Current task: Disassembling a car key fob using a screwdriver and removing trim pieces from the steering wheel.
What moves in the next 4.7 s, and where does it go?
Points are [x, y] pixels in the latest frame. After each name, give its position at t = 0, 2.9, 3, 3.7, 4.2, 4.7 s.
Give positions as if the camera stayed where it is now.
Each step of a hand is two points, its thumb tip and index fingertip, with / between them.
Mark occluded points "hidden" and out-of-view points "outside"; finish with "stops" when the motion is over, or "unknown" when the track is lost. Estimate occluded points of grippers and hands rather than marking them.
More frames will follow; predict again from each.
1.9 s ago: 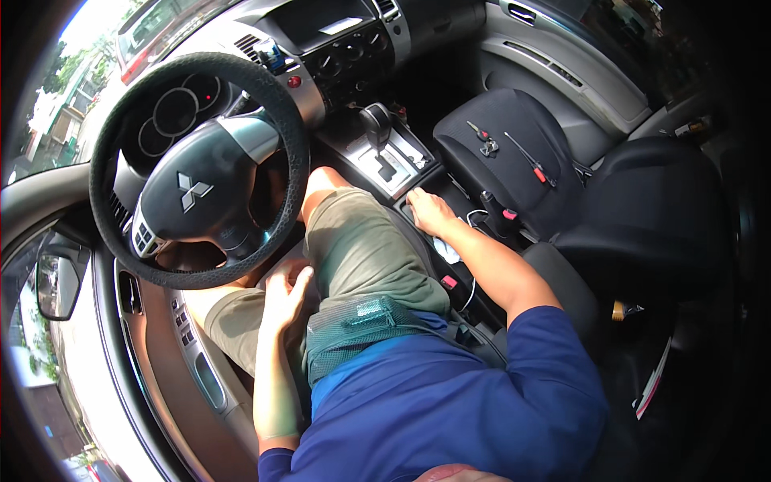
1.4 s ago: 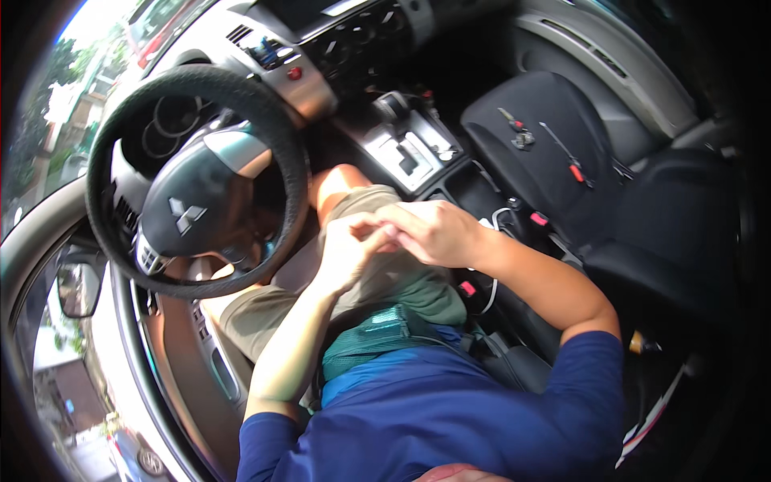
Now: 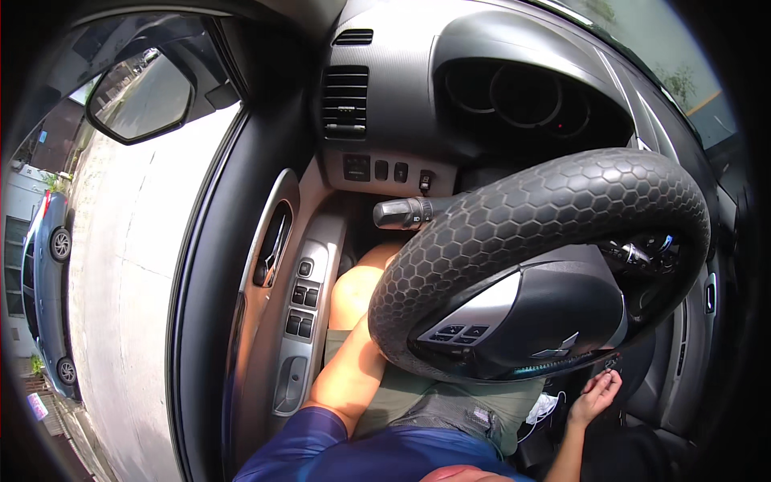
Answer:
car key with black fob: [612, 354] [612, 354] [612, 354] [605, 340] [598, 319] [525, 234]
left hand: [403, 262]/[421, 240] [414, 232]/[413, 218] [393, 236]/[393, 224] [298, 311]/[301, 307] [200, 231]/[220, 203] [259, 253]/[235, 203]

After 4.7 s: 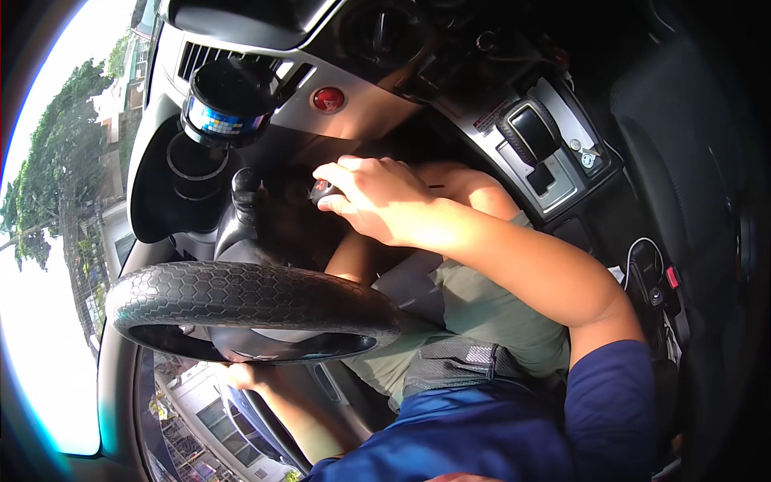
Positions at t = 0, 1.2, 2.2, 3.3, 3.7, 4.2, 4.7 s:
car key with black fob: [322, 190] hidden hidden hidden hidden [364, 156] hidden
black steering wheel: [253, 313] [253, 313] [253, 313] [253, 313] [241, 303] [236, 314] [325, 210]
left hand: [219, 353]/[212, 338] [204, 345]/[202, 332] [209, 343]/[202, 328] [201, 341]/[204, 327] [123, 307]/[124, 291] [101, 302]/[101, 266] [171, 287]/[179, 272]
right hand: [326, 200]/[325, 175] [298, 189]/[305, 189] [292, 172]/[301, 162] [362, 166]/[366, 164] [341, 154]/[353, 147] [394, 164]/[400, 150] [389, 268]/[395, 218]

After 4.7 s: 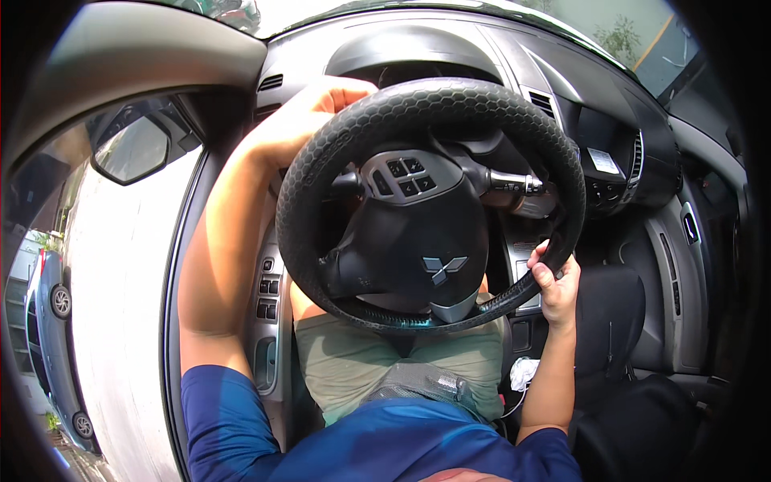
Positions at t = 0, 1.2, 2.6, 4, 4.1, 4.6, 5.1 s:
red-handled screwdriver: hidden [621, 171] [551, 90] [403, 138] [403, 142] [410, 142] [412, 134]
black steering wheel: [429, 211] [438, 224] stops
left hand: [384, 115]/[390, 119] [398, 157]/[399, 153] [386, 162]/[405, 150] [394, 182]/[384, 178] [396, 182]/[383, 181] [395, 190]/[385, 184] [397, 183]/[390, 179]
right hand: [534, 266]/[539, 248] [590, 212]/[606, 153] [466, 142]/[452, 109] [392, 112]/[391, 132] [387, 115]/[385, 121] [398, 117]/[391, 127] [402, 109]/[395, 117]

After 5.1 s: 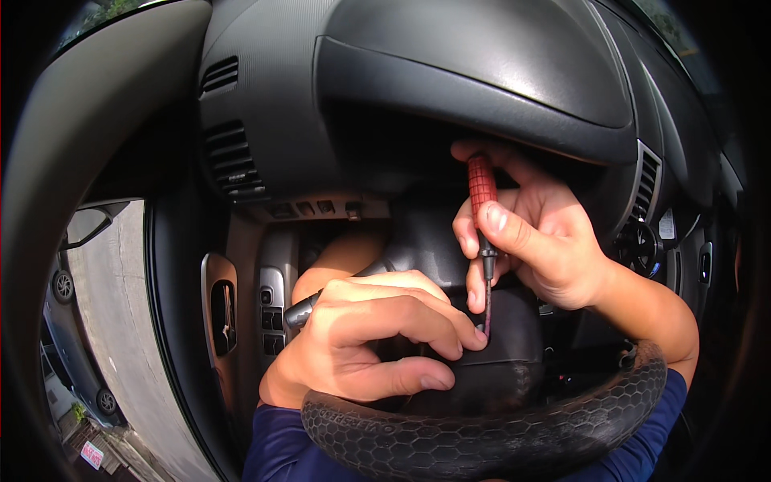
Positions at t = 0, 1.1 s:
red-handled screwdriver: [487, 237] [489, 175]
left hand: [459, 391]/[447, 349] [305, 377]/[287, 372]
right hand: [486, 206]/[452, 160] [477, 167]/[461, 124]

